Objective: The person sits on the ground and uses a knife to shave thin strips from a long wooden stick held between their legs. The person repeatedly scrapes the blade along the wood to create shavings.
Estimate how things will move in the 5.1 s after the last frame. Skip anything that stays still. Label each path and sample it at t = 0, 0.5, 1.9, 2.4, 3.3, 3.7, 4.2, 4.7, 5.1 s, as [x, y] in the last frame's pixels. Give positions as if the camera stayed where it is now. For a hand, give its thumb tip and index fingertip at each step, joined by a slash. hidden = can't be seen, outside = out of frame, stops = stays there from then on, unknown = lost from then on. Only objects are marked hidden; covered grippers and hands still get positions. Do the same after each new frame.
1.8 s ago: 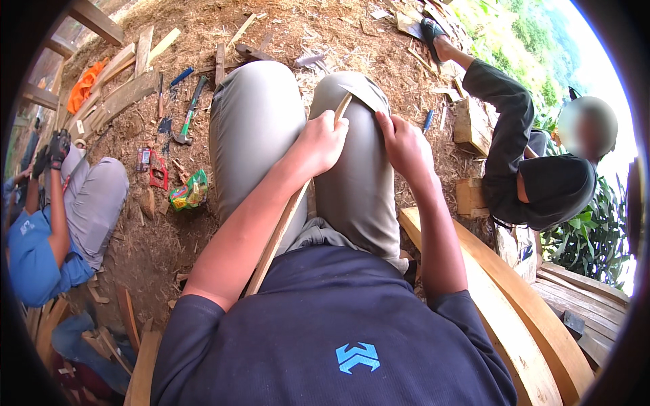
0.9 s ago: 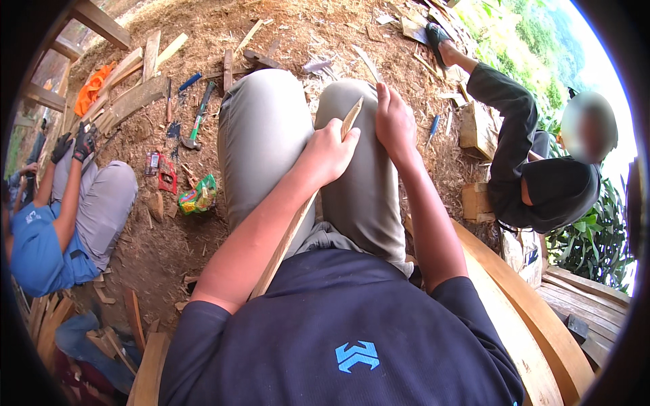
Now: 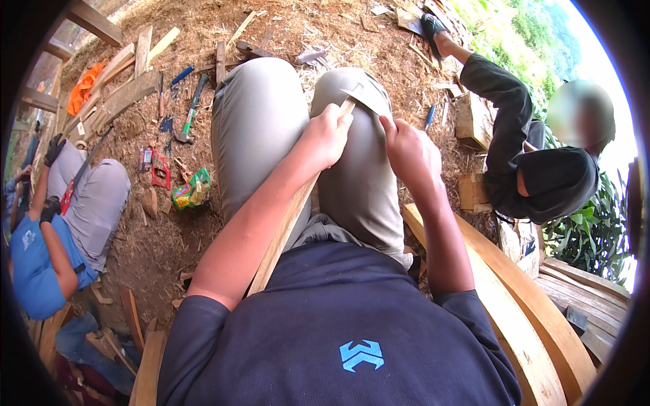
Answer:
long pointed wooden stick: [301, 198] [302, 189] [300, 193] [300, 189] [300, 194] [300, 192] [296, 186] [292, 190] [294, 192]
metal-bladed knife: [376, 112] [359, 96] [360, 105] [360, 63] [370, 115] [362, 104] [352, 83] [358, 109] [359, 110]
left hand: [348, 114]/[338, 126] [342, 103]/[329, 107] [343, 104]/[334, 109] [343, 114]/[333, 121] [346, 111]/[335, 118] [343, 106]/[327, 110] [337, 107]/[324, 110] [337, 112]/[325, 119] [338, 112]/[324, 111]
right hand: [387, 118]/[396, 137] [369, 103]/[381, 120] [371, 113]/[383, 130] [366, 66]/[374, 83] [381, 125]/[391, 141] [368, 112]/[381, 129] [358, 92]/[368, 107] [368, 119]/[377, 131] [366, 121]/[377, 137]

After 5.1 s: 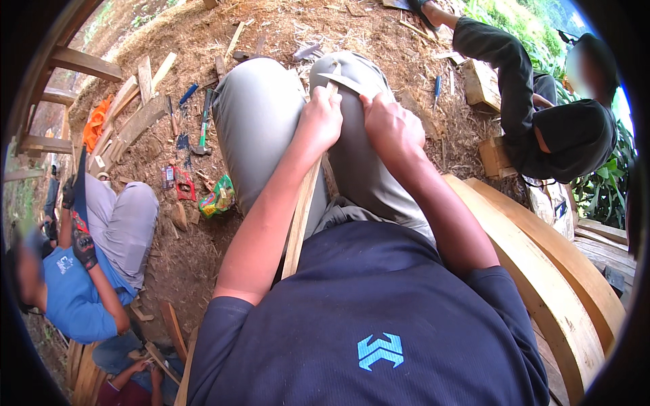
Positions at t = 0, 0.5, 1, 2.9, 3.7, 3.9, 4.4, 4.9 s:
metal-bladed knife: [356, 89] [345, 52] [366, 92] [362, 95] [342, 47] [354, 64] [376, 59] [353, 45]
left hand: [337, 96]/[324, 98] [339, 101]/[327, 107] [340, 98]/[333, 109] [337, 98]/[331, 105] [340, 103]/[331, 111] [343, 103]/[334, 114] [341, 98]/[338, 114] [341, 102]/[338, 120]
right hand: [365, 98]/[380, 112] [350, 60]/[364, 74] [377, 101]/[388, 115] [372, 106]/[385, 116] [349, 57]/[362, 72] [362, 71]/[375, 83] [353, 68]/[376, 83] [334, 56]/[362, 64]

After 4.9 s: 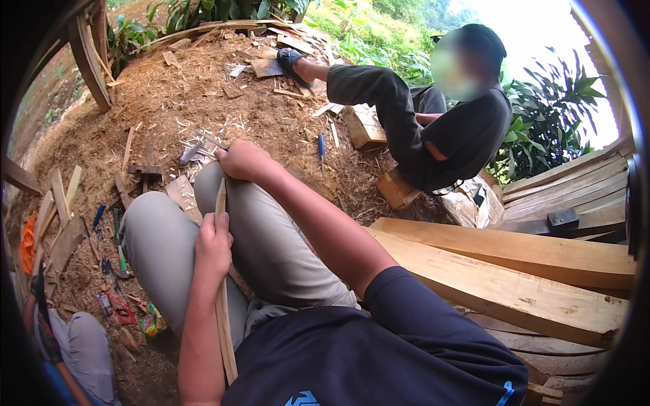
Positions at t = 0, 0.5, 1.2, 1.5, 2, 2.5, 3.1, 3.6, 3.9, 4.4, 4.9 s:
long pointed wooden stick: [221, 289] [246, 299] [246, 283] [246, 283] [244, 288] [225, 291] [224, 291] [224, 283] [222, 279] [223, 286] [227, 287]
metal-bladed knife: [221, 147] [242, 153] [270, 162] [272, 167] [263, 179] [253, 194] [246, 195] [225, 189] [223, 176] [238, 183] [248, 191]
left hand: [222, 214]/[225, 231] [223, 202]/[225, 209] [236, 200]/[235, 210] [236, 200]/[234, 209] [235, 202]/[233, 204] [223, 206]/[224, 220] [221, 204]/[220, 221] [213, 199]/[219, 215] [212, 198]/[215, 218] [218, 202]/[221, 222] [219, 202]/[223, 220]
right hand: [205, 166]/[234, 162] [224, 163]/[227, 164] [263, 160]/[271, 158] [267, 165]/[274, 161] [274, 178]/[279, 175] [263, 199]/[277, 202] [255, 202]/[274, 208] [235, 195]/[253, 200] [225, 181]/[241, 186] [249, 191]/[257, 191] [257, 203]/[270, 200]

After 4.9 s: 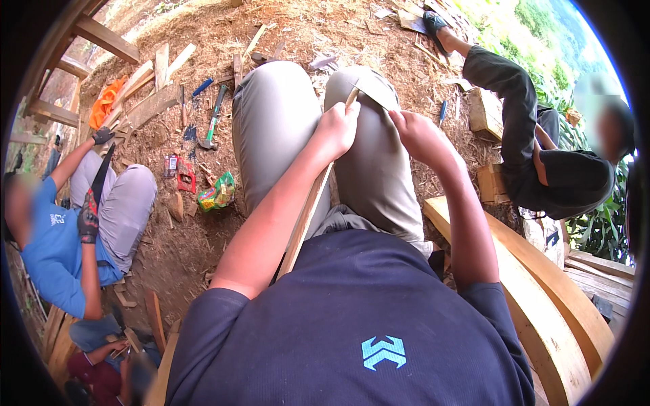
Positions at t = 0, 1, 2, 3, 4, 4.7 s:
metal-bladed knife: [384, 106] [362, 93] [384, 108] [362, 69] [370, 101] [370, 90]
right hand: [389, 119]/[399, 125] [368, 103]/[380, 114] [396, 122]/[396, 119] [369, 77]/[378, 92] [378, 109]/[386, 121] [380, 97]/[385, 110]

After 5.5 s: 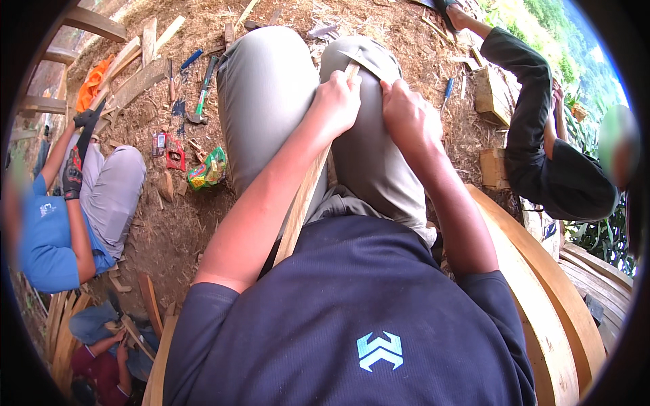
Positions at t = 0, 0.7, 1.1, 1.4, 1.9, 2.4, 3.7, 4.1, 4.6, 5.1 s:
metal-bladed knife: [375, 75] [363, 53] [373, 59] [385, 86] [380, 82] [366, 64] [389, 82] [388, 86] [368, 69] [383, 76]
left hand: [357, 77]/[342, 86] [354, 73]/[338, 84] [362, 80]/[352, 96] [364, 81]/[354, 95] [358, 77]/[348, 90] [354, 72]/[341, 84] [360, 81]/[351, 98] [358, 81]/[346, 92] [354, 79]/[338, 84] [362, 85]/[356, 95]
right hand: [386, 84]/[398, 98] [371, 62]/[379, 78] [381, 68]/[390, 79] [396, 96]/[403, 107] [390, 93]/[401, 107] [374, 74]/[385, 88] [403, 92]/[412, 107] [399, 94]/[411, 110] [377, 78]/[388, 94] [392, 84]/[399, 97]

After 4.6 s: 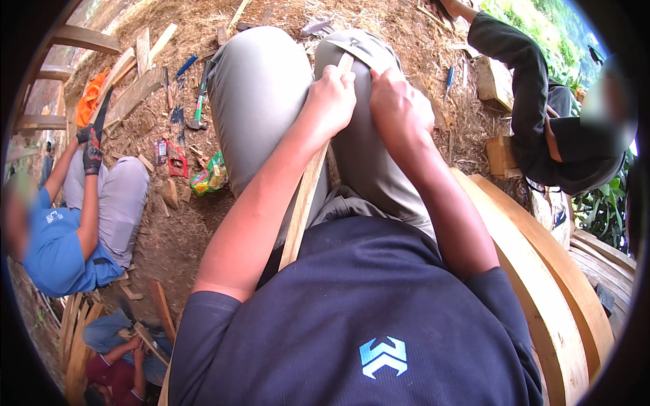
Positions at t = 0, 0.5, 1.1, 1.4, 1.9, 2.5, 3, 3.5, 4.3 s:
metal-bladed knife: [365, 62] [381, 68] [365, 70] [365, 48] [377, 77] [371, 61] [383, 80] [370, 66] [379, 56]
left hand: [351, 73]/[336, 80] [359, 79]/[354, 89] [349, 74]/[343, 82] [350, 77]/[343, 86] [353, 71]/[347, 85] [355, 80]/[346, 89] [355, 78]/[348, 90] [351, 76]/[343, 86] [352, 77]/[347, 91]
right hand: [374, 71]/[388, 87] [390, 76]/[399, 89] [375, 79]/[389, 92] [372, 58]/[383, 73] [388, 88]/[399, 102] [380, 69]/[393, 81] [394, 92]/[407, 106] [378, 77]/[390, 90] [386, 63]/[394, 75]

